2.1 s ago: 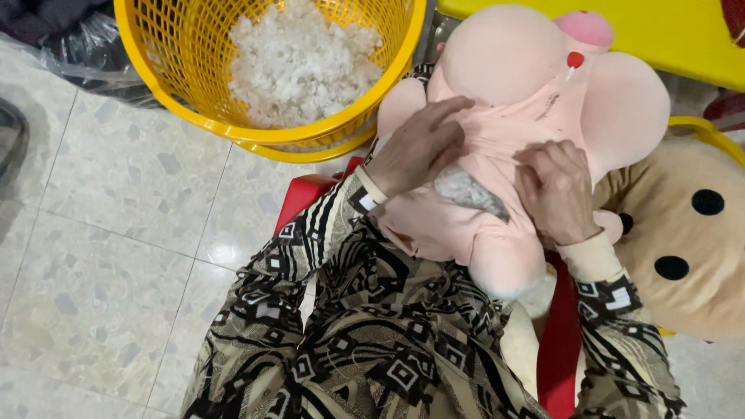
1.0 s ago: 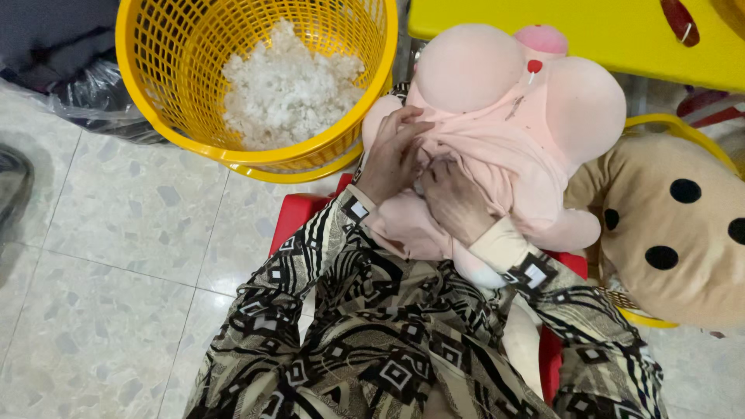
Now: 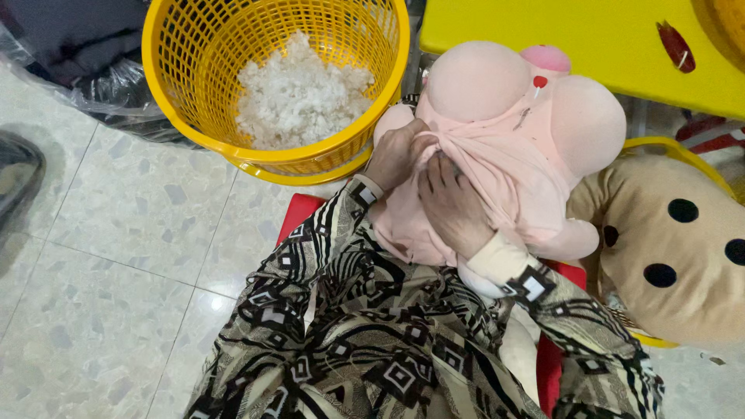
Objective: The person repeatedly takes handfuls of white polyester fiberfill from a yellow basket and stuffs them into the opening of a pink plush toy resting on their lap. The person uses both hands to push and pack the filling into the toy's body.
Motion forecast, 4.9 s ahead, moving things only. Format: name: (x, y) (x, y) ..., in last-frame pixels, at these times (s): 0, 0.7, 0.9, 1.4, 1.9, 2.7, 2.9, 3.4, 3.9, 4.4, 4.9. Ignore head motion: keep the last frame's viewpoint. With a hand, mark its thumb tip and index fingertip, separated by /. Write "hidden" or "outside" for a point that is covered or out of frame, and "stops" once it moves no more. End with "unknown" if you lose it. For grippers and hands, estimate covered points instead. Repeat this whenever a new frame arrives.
pink plush pig toy: (498, 161) (487, 156) (485, 153) (483, 135) (483, 91) stops
clump of white fiberfill: (495, 183) (551, 173) (561, 114) (509, 48) (383, 8) (302, 19) (305, 18) (316, 25) (337, 4) (321, 6) (294, 30)
left hand: (431, 140)/(426, 138) (413, 123)/(418, 115) (411, 114)/(438, 111) (440, 136)/(456, 130) (311, 7)/(368, 5) (298, 31)/(291, 11) (292, 35)/(278, 22) (310, 44)/(301, 21) (218, 33)/(228, 35) (297, 25)/(285, 17) (297, 29)/(281, 17)
right hand: (434, 196)/(431, 168) (593, 170)/(590, 152) (589, 113)/(585, 96) (525, 57)/(521, 29) (399, 3)/outside (304, 29)/(303, 11) (307, 25)/outside (313, 37)/(307, 24) outside outside outside

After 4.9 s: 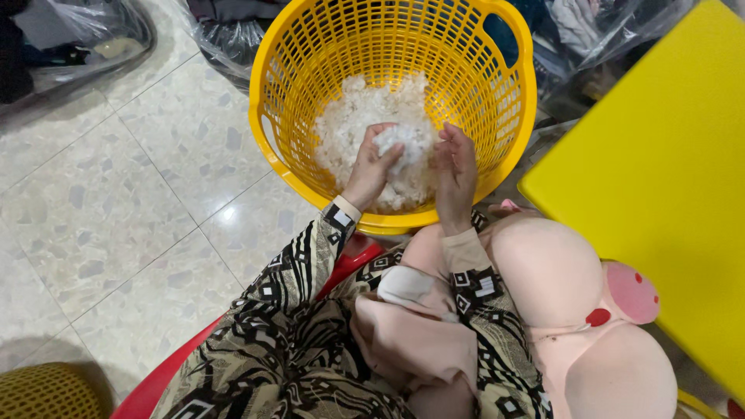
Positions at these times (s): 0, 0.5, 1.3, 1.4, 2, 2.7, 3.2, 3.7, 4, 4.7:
clump of white fiberfill: (402, 144) (406, 150) (397, 153) (405, 154) (457, 154) (418, 164) (444, 158) (440, 162) (417, 148) (375, 143)
left hand: (405, 146)/(398, 126) (396, 149)/(398, 140) (378, 134)/(397, 136) (387, 134)/(405, 140) (385, 131)/(390, 137) (415, 153)/(422, 154) (396, 91)/(376, 53) (434, 175)/(439, 132) (411, 157)/(416, 132) (372, 135)/(381, 131)
right hand: (440, 148)/(446, 125) (448, 146)/(447, 147) (415, 158)/(432, 116) (410, 163)/(424, 124) (491, 147)/(491, 147) (417, 170)/(423, 168) (437, 154)/(439, 144) (464, 141)/(430, 133) (440, 149)/(449, 119) (407, 159)/(437, 108)

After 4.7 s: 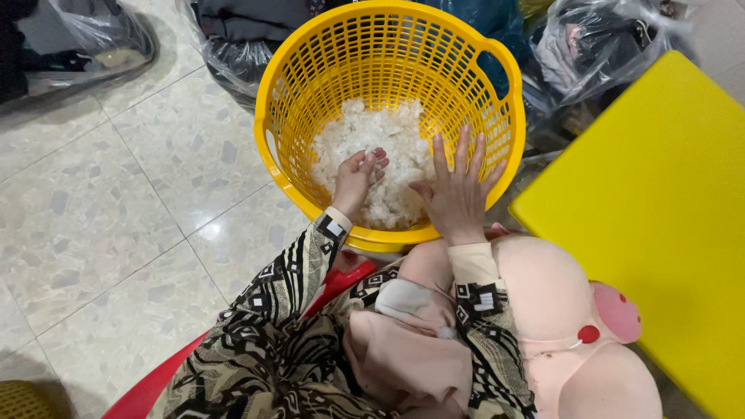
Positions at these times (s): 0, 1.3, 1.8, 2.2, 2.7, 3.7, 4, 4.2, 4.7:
pink plush pig toy: (520, 343) (520, 376) (518, 359) (516, 361) (522, 338) stops
clump of white fiberfill: hidden (471, 373) (468, 362) (469, 349) (489, 320) (474, 219) (424, 150) (414, 134) (375, 124)
left hand: (372, 153)/(381, 149) (461, 352)/(475, 344) (461, 348)/(470, 345) (475, 338)/(480, 339) (435, 188)/(435, 162) (472, 230)/(473, 189) (436, 175)/(425, 119) (427, 149)/(424, 123) (386, 128)/(383, 122)
right hand: (407, 178)/(439, 132) outside/(432, 408) outside/(428, 401) (451, 366)/(473, 336) (517, 328)/(510, 328) (498, 248)/(510, 218) (430, 152)/(436, 145) (424, 135)/(424, 124) (536, 86)/(537, 81)

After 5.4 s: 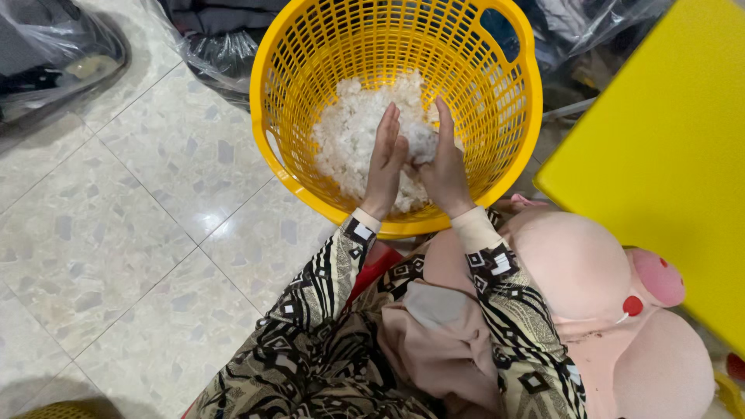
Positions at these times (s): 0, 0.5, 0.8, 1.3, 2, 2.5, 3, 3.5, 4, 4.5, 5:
clump of white fiberfill: (420, 142) (406, 155) (423, 154) (403, 146) (414, 134) (394, 147) (429, 156) (415, 142) (421, 160) (429, 153) (452, 141)
left hand: (404, 137)/(390, 104) (338, 118)/(335, 103) (413, 144)/(389, 108) (415, 156)/(403, 120) (360, 130)/(355, 121) (392, 133)/(395, 126) (421, 148)/(426, 151) (395, 134)/(405, 128) (376, 132)/(388, 127) (416, 145)/(402, 116) (403, 139)/(380, 111)
right hand: (410, 153)/(441, 100) (413, 174)/(428, 130) (413, 175)/(430, 119) (421, 157)/(442, 115) (503, 153)/(496, 138) (425, 153)/(463, 101) (457, 143)/(457, 141) (417, 158)/(438, 119) (427, 166)/(427, 159) (426, 163)/(428, 143) (444, 148)/(453, 131)

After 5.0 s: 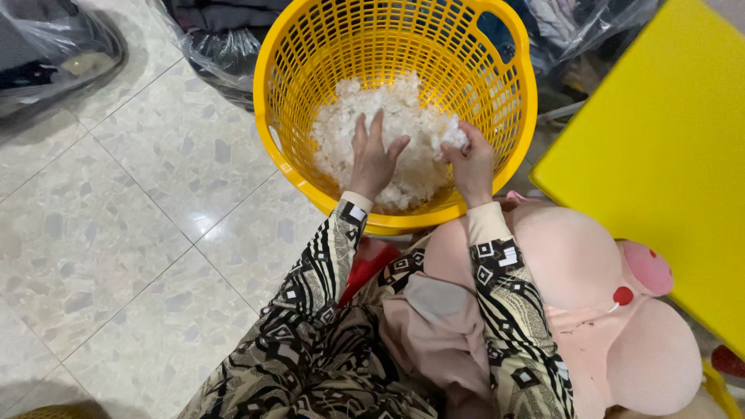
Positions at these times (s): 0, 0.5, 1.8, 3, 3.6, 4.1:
pink plush pig toy: (545, 320) (545, 320) (545, 320) (567, 361) (567, 364) (566, 356)
clump of white fiberfill: (452, 137) (475, 119) hidden hidden hidden hidden
left hand: (404, 135)/(382, 107) (414, 134)/(415, 132) (425, 156)/(387, 95) (548, 303)/(540, 298) (577, 300)/(564, 285) (554, 342)/(562, 328)
right hand: (444, 145)/(453, 128) (501, 124)/(499, 121) (490, 138)/(555, 88) (637, 382)/(642, 389) (560, 377)/(576, 377) (591, 379)/(596, 376)

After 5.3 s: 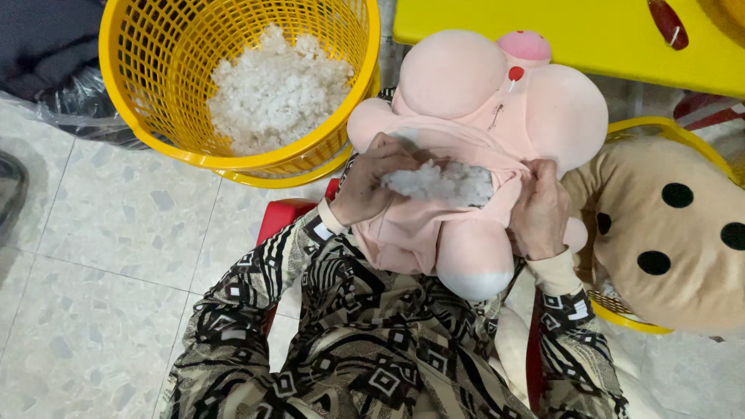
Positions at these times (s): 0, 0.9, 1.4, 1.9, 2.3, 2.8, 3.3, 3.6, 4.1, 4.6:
pink plush pig toy: (480, 157) (453, 113) stops
clump of white fiberfill: (436, 183) outside (225, 25) (199, 73) (192, 73) (228, 40) (251, 38) (283, 34) (241, 43) outside
left hand: (403, 198)/(417, 170) (213, 30)/outside (242, 47)/(201, 13) (181, 69)/(178, 64) (188, 57)/(191, 57) (207, 39)/(179, 18) (143, 64)/(108, 39) (227, 61)/(120, 34) (259, 61)/(232, 30) (227, 90)/(228, 79)
right hand: (525, 174)/(530, 168) (297, 64)/(267, 9) (237, 29)/(221, 13) outside (258, 38)/outside (242, 50)/(219, 25) (265, 44)/(263, 41) (276, 37)/(281, 32) (249, 24)/(236, 27) outside

